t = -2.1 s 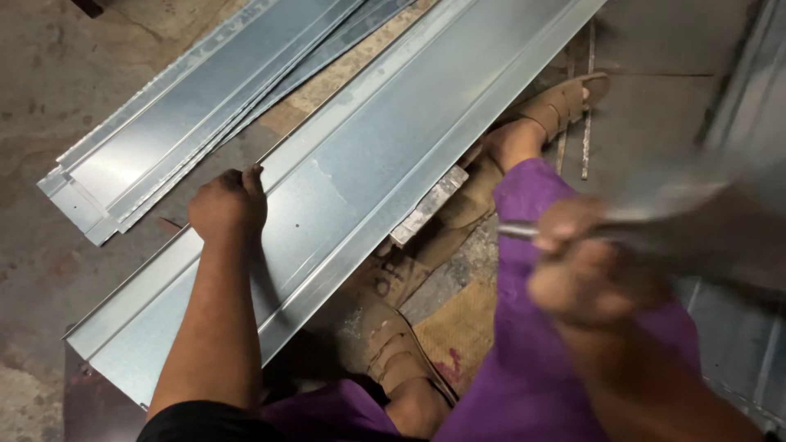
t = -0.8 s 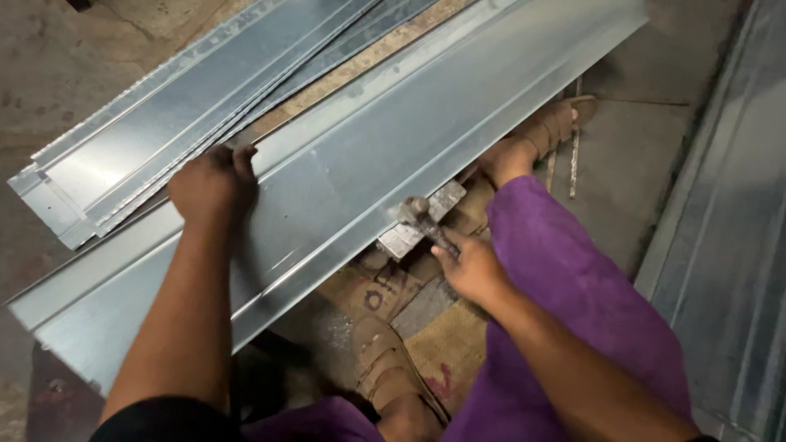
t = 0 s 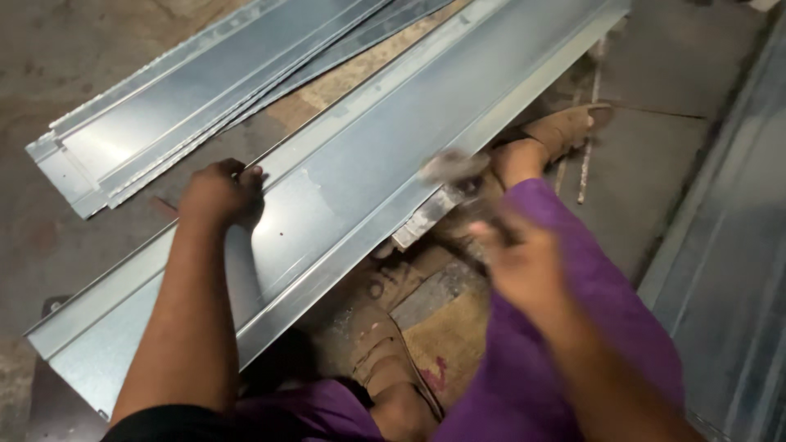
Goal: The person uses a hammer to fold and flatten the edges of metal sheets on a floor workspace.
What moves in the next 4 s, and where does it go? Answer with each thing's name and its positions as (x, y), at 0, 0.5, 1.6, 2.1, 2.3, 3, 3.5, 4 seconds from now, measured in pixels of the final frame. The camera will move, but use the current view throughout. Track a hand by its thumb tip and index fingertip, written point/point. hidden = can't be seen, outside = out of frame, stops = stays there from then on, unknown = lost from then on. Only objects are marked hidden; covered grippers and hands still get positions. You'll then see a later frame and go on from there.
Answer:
ball-peen hammer: (473, 196) (448, 232) (598, 220) (707, 194) (466, 203) (430, 232) (437, 209) (454, 217)
long galvanized metal sheet: (344, 178) (341, 179) (344, 170) (333, 179) (334, 179) (334, 184) (321, 188) (330, 197)
left hand: (258, 171)/(243, 175) (257, 159)/(247, 169) (267, 144)/(252, 159) (255, 149)/(240, 165) (256, 152)/(241, 171) (234, 173)/(215, 193) (264, 160)/(243, 170) (274, 151)/(254, 175)
right hand: (474, 225)/(479, 207) (455, 256)/(463, 240) (516, 232)/(510, 205) (629, 231)/(610, 210) (463, 222)/(469, 205) (440, 247)/(445, 227) (446, 232)/(449, 219) (460, 229)/(463, 214)

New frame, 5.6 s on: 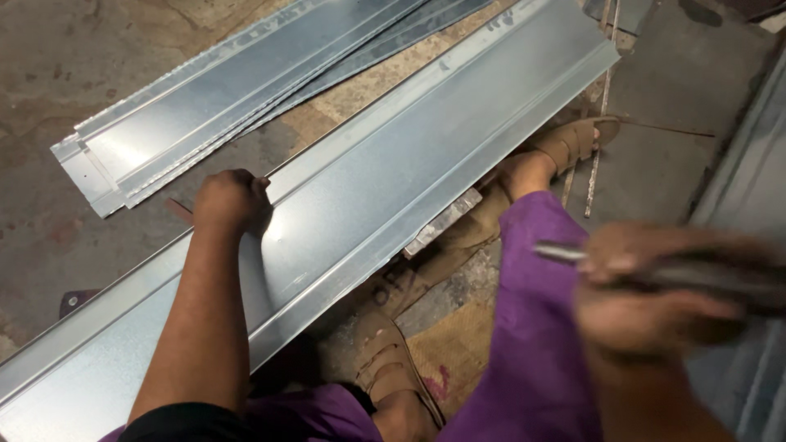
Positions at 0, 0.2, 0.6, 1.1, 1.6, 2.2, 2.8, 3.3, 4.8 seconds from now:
ball-peen hammer: (700, 273) (453, 240) (704, 268) (710, 238) (558, 171) (569, 168) (583, 166) (481, 212) (729, 210)
long galvanized metal sheet: (319, 230) (318, 227) (319, 231) (313, 235) (310, 233) (305, 239) (301, 240) (300, 240) (301, 234)
left hand: (265, 182)/(256, 187) (270, 179)/(259, 181) (268, 175)/(257, 186) (274, 179)/(248, 198) (274, 175)/(254, 184) (277, 178)/(253, 191) (270, 178)/(249, 194) (268, 178)/(251, 190) (244, 191)/(235, 198)
right hand: (654, 284)/(610, 249) (467, 264)/(473, 255) (638, 283)/(619, 245) (737, 272)/(645, 236) (550, 246)/(539, 240) (562, 243)/(563, 217) (561, 233)/(554, 221) (491, 249)/(497, 239) (648, 250)/(650, 232)

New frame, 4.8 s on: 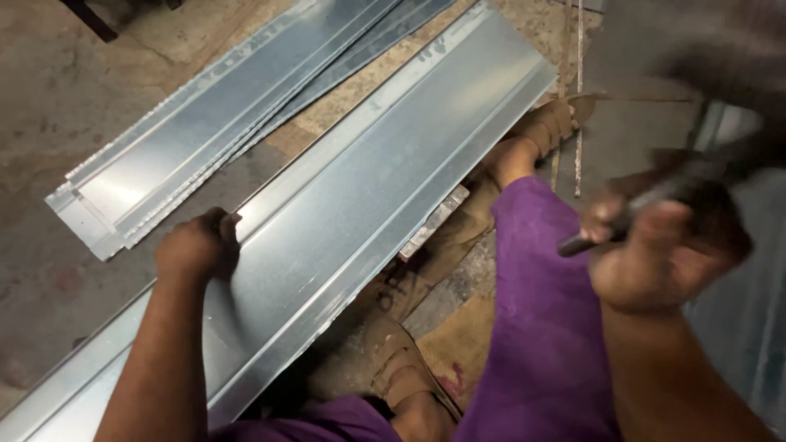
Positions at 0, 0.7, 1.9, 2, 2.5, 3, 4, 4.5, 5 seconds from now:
ball-peen hammer: (694, 172) (664, 156) (671, 238) (507, 242) (531, 196) (746, 225) (478, 215) (458, 234) (490, 211)
long galvanized metal sheet: (295, 252) (317, 250) (295, 266) (294, 268) (293, 293) (297, 272) (282, 283) (273, 293) (289, 291)
left hand: (232, 219)/(225, 227) (259, 207)/(243, 224) (236, 224)/(218, 243) (234, 226)/(217, 244) (246, 246)/(224, 265) (265, 210)/(245, 231) (249, 218)/(232, 235) (242, 233)/(224, 252) (283, 203)/(266, 227)
right hand: (624, 221)/(624, 203) (608, 218)/(597, 205) (567, 255)/(562, 231) (479, 250)/(478, 234) (527, 228)/(526, 211) (676, 254)/(686, 248) (488, 247)/(492, 228) (467, 265)/(469, 245) (508, 240)/(506, 249)

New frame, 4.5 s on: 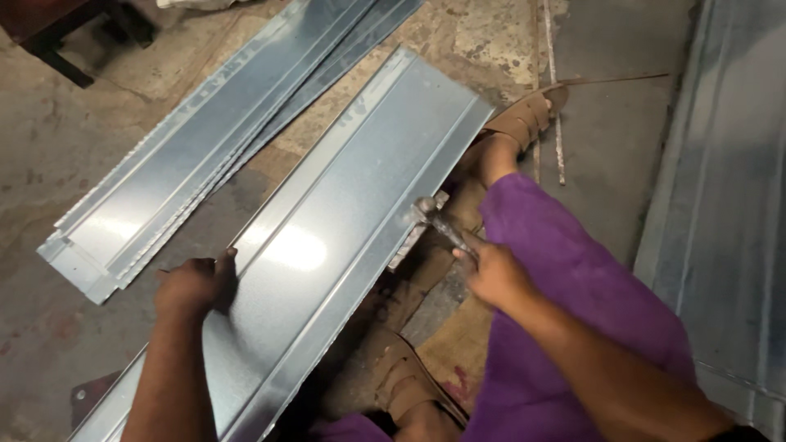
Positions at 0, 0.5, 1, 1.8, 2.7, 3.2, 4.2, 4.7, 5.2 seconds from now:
ball-peen hammer: (443, 227) (469, 201) (441, 236) (637, 182) (598, 183) (431, 248) (656, 239) (441, 222) (705, 233)
long galvanized metal sheet: (270, 307) (284, 304) (272, 306) (264, 318) (278, 315) (266, 327) (249, 336) (250, 346) (261, 340)
left hand: (232, 252)/(217, 273) (267, 218)/(255, 243) (245, 230)/(233, 252) (234, 247)/(223, 266) (254, 224)/(247, 246) (238, 236)/(230, 258) (227, 252)/(215, 268) (256, 248)/(243, 264) (255, 224)/(252, 243)
right hand: (455, 256)/(456, 237) (490, 228)/(490, 237) (460, 247)/(459, 239) (568, 239)/(550, 216) (578, 220)/(554, 214) (443, 258)/(445, 242) (568, 251)/(538, 224) (449, 235)/(456, 241) (649, 239)/(593, 228)

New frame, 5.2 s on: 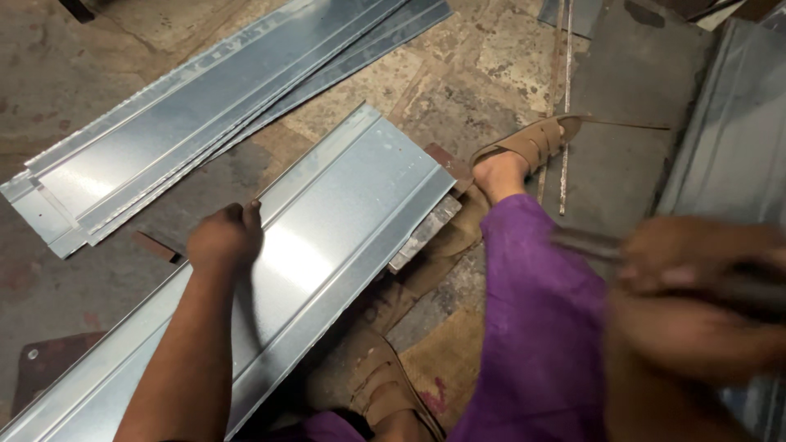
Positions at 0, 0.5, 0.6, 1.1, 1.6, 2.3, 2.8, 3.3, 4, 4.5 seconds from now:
ball-peen hammer: (725, 285) (673, 197) (669, 270) (700, 234) (548, 209) (611, 176) (685, 220) (680, 260) (686, 249) (663, 180)
long galvanized metal sheet: (239, 325) (227, 327) (225, 331) (220, 334) (212, 337) (206, 333) (209, 349) (203, 359) (206, 356) (201, 361)
left hand: (253, 203)/(245, 222) (237, 208)/(228, 226) (234, 210)/(225, 227) (230, 217)/(220, 236) (217, 226)/(208, 246) (290, 198)/(256, 181) (385, 188)/(388, 168) (383, 200)/(364, 166) (383, 198)/(358, 167) (378, 192)/(353, 161)
right hand: (668, 283)/(613, 263) (642, 249)/(587, 240) (586, 267)/(551, 242) (623, 263)/(603, 236) (543, 250)/(531, 227) (604, 215)/(580, 196) (684, 257)/(664, 237) (661, 272)/(630, 234) (613, 265)/(589, 240) (637, 197)/(605, 209)

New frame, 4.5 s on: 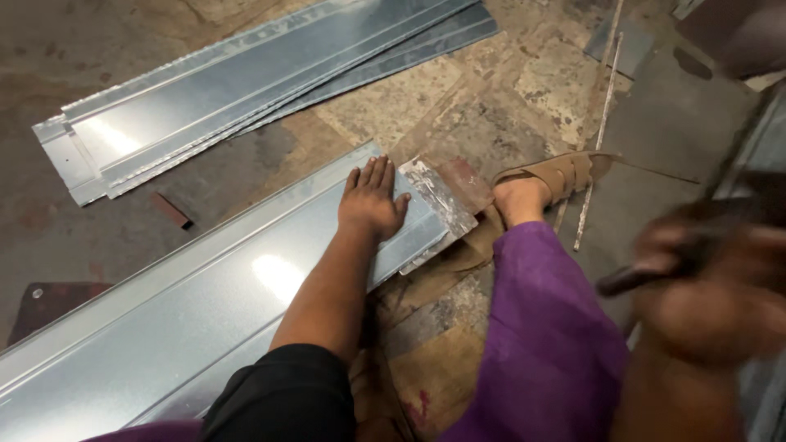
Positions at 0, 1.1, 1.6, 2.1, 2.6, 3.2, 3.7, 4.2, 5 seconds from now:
ball-peen hammer: (712, 233) (554, 185) (481, 223) (465, 253) (697, 270) (704, 268) (721, 232) (653, 177) (679, 273)
long galvanized metal sheet: (206, 329) (209, 316) (218, 317) (211, 323) (205, 319) (203, 325) (201, 321) (199, 322) (213, 313)
left hand: (406, 194)/(387, 159) (402, 191)/(384, 157) (402, 192)/(385, 157) (402, 200)/(388, 181) (396, 220)/(389, 171) (397, 219)/(387, 173) (397, 217)/(385, 172) (399, 214)/(387, 172) (411, 208)/(397, 166)
right hand: (681, 245)/(643, 252) (550, 234)/(549, 229) (494, 254)/(498, 251) (492, 264)/(501, 256) (594, 270)/(569, 254) (615, 282)/(591, 247) (636, 262)/(612, 254) (610, 241)/(604, 227) (579, 290)/(574, 264)

